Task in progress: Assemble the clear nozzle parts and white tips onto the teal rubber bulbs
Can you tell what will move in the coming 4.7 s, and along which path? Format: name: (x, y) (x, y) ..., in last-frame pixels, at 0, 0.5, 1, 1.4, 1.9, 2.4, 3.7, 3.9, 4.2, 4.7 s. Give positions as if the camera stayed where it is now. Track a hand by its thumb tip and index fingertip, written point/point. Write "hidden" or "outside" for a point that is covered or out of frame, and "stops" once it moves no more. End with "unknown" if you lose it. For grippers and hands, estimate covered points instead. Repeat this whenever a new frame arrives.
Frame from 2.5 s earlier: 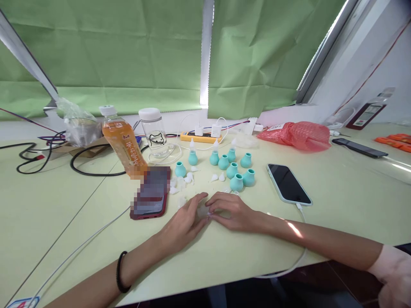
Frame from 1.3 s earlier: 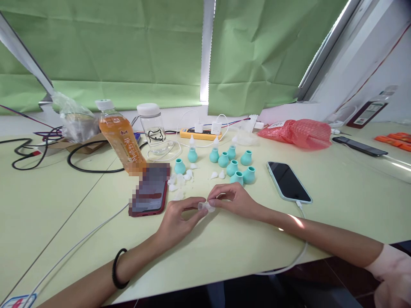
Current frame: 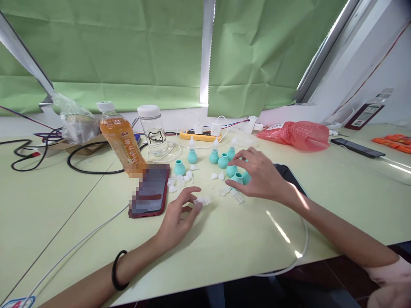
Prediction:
teal rubber bulb: (237, 180) (233, 182) (226, 202) (224, 208) (224, 209) (202, 215) (187, 225) stops
clear plastic nozzle body: (203, 201) (200, 200) (206, 206) (205, 211) (208, 215) (195, 197) (198, 202) (200, 202) (203, 205) (198, 203)
white cone tip: (214, 176) (214, 176) (214, 176) (214, 176) (214, 176) (214, 176) (204, 192) (203, 194) (207, 199) (202, 196)
left hand: (201, 205)/(203, 195) (202, 205)/(201, 190) (208, 213)/(208, 204) (207, 217)/(210, 208) (209, 220)/(214, 207) (194, 192)/(201, 192) (199, 201)/(202, 211) (201, 204)/(202, 217) (204, 207)/(205, 221) (200, 204)/(206, 212)
right hand: (227, 184)/(228, 170) (236, 189)/(240, 181) (223, 204)/(218, 200) (223, 208)/(215, 208) (218, 227)/(212, 214) (221, 196)/(218, 186) (207, 194)/(200, 189) (207, 195)/(202, 188) (211, 201)/(205, 196) (205, 200)/(199, 195)

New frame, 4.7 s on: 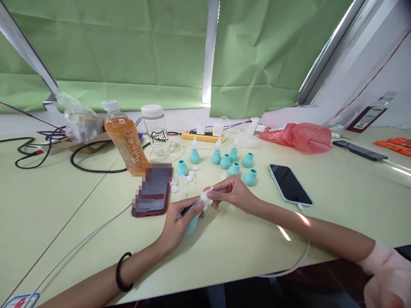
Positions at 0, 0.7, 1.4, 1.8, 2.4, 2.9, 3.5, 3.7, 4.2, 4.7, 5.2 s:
teal rubber bulb: (191, 224) (211, 169) stops
clear plastic nozzle body: (202, 203) (211, 162) stops
clear plastic nozzle body: (222, 195) (222, 195) (222, 195) (220, 203) (209, 209) (208, 210) (208, 211) (207, 213) (208, 211) stops
white cone tip: (206, 196) (212, 155) stops
left hand: (204, 204)/(209, 212) (195, 200)/(202, 199) (199, 207)/(208, 204) (203, 212)/(208, 199) (211, 213)/(210, 205) (212, 214)/(210, 209) (213, 215)/(208, 210) (211, 216)/(208, 212) (212, 216)/(210, 210) (211, 215)/(207, 209) (210, 213)/(206, 208)
right hand: (209, 200)/(203, 195) (213, 156)/(211, 153) (221, 186)/(219, 190) (218, 209)/(217, 210) (213, 202)/(212, 201) (216, 211)/(211, 210) (217, 209)/(214, 213) (218, 210)/(214, 215) (213, 209)/(213, 211) (214, 210)/(210, 209) (216, 214)/(207, 210)

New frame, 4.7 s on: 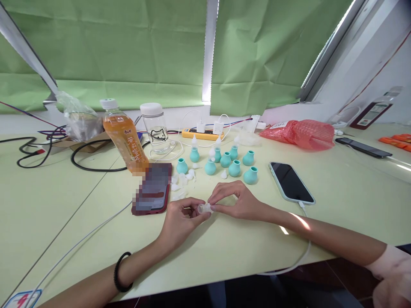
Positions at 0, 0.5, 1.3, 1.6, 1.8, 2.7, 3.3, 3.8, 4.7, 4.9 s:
teal rubber bulb: (250, 175) (250, 175) (250, 175) (250, 175) (250, 175) (236, 188) (228, 210) (232, 209) (264, 169) (267, 171)
clear plastic nozzle body: (205, 208) (205, 208) (206, 205) (204, 206) (204, 203) (206, 201) (211, 211) (220, 214) (260, 164) (259, 167)
left hand: (210, 213)/(207, 207) (209, 212)/(205, 206) (210, 211)/(206, 205) (210, 211)/(205, 204) (208, 207)/(201, 202) (209, 204)/(210, 203) (214, 214)/(218, 216) (213, 222)/(222, 209) (228, 180)/(224, 171) (228, 178)/(226, 176)
right hand: (213, 208)/(210, 208) (215, 212)/(206, 208) (215, 213)/(205, 202) (213, 215)/(200, 203) (218, 203)/(210, 183) (240, 198)/(231, 187) (234, 209)/(224, 208) (230, 221)/(226, 217) (250, 181)/(251, 177) (251, 183)/(250, 178)

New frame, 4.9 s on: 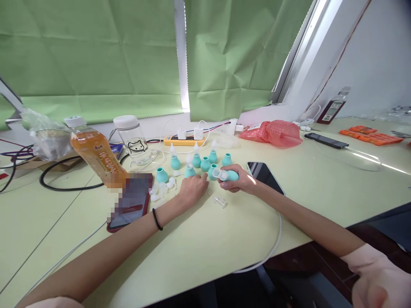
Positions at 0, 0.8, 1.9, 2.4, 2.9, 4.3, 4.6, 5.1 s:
teal rubber bulb: (231, 175) (217, 199) (218, 204) (219, 205) (218, 204) (227, 175) stops
clear plastic nozzle body: (220, 174) (202, 199) (205, 210) (205, 213) (205, 210) (230, 166) stops
clear plastic nozzle body: (220, 202) (220, 202) (220, 202) (220, 202) (220, 202) (220, 202) (218, 201) (208, 201)
white cone tip: hidden (192, 199) (197, 212) (198, 216) (199, 212) (232, 160) stops
left hand: (207, 183)/(206, 181) (187, 200)/(190, 196) (192, 217)/(198, 214) (192, 221)/(200, 216) (191, 220)/(200, 211) (174, 195)/(173, 199) (181, 200)/(178, 203) (192, 202)/(194, 200)
right hand: (221, 187)/(222, 183) (209, 202)/(212, 200) (212, 216)/(212, 212) (214, 218)/(214, 215) (210, 220)/(209, 214) (227, 165)/(230, 152) (215, 204)/(213, 196) (206, 199)/(204, 194)

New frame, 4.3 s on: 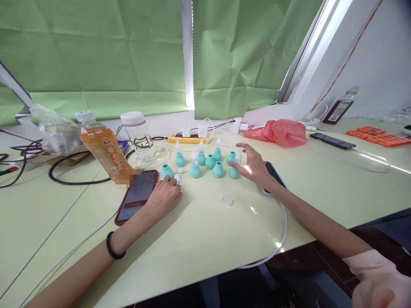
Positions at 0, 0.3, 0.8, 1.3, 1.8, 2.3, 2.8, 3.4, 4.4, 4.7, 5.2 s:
teal rubber bulb: (218, 170) (218, 170) (218, 170) (218, 170) (218, 170) (218, 170) (218, 170) (218, 170) (210, 185) (215, 196) (215, 208)
clear plastic nozzle body: (227, 200) (224, 197) (215, 197) (207, 198) (207, 198) (207, 199) (206, 200) (200, 199) (189, 203) (195, 204) (196, 210)
left hand: (180, 191)/(178, 194) (186, 196)/(183, 199) (197, 197)/(200, 196) (203, 200)/(202, 195) (203, 200)/(205, 197) (199, 203)/(207, 195) (204, 208)/(210, 198) (200, 203)/(198, 191) (192, 208)/(189, 195) (195, 208)/(197, 198) (197, 215)/(200, 203)
right hand: (232, 162)/(235, 149) (220, 200)/(218, 192) (212, 194)/(209, 190) (210, 196)/(205, 190) (212, 196)/(206, 189) (212, 197)/(208, 190) (212, 198)/(214, 194) (208, 196)/(208, 190) (213, 193)/(215, 184) (211, 203)/(208, 195) (211, 210)/(207, 206)

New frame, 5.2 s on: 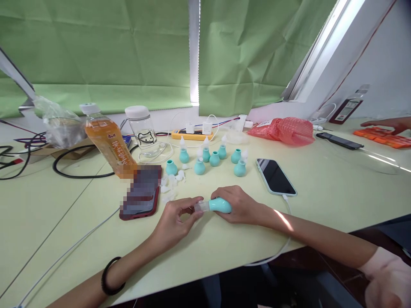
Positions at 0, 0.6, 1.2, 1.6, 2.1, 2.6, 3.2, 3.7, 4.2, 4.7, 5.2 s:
teal rubber bulb: (220, 205) (226, 198) (247, 175) (240, 187) (238, 191) (237, 191) (236, 200) (235, 203) (242, 177) (225, 166) (226, 169)
clear plastic nozzle body: (202, 206) (209, 203) (235, 174) (228, 182) (227, 185) (224, 187) (219, 194) (219, 198) (231, 171) (221, 161) (227, 161)
white cone tip: (181, 173) (181, 173) (181, 173) (181, 173) (190, 174) (202, 176) (210, 192) (210, 196) (223, 166) (219, 156) (228, 155)
left hand: (203, 212)/(206, 199) (210, 208)/(218, 194) (216, 187)/(217, 182) (174, 163)/(174, 159) (179, 176)/(187, 177) (204, 180)/(204, 173) (211, 192)/(211, 190) (212, 198)/(212, 196) (207, 171)/(208, 158) (184, 179)/(185, 180) (179, 189)/(178, 185)
right hand: (217, 207)/(212, 203) (217, 215)/(213, 205) (236, 183)/(234, 180) (227, 187)/(227, 191) (228, 192)/(226, 194) (225, 196)/(226, 198) (225, 204)/(221, 196) (223, 208)/(221, 204) (229, 179)/(229, 175) (218, 166)/(219, 163) (223, 168)/(235, 144)

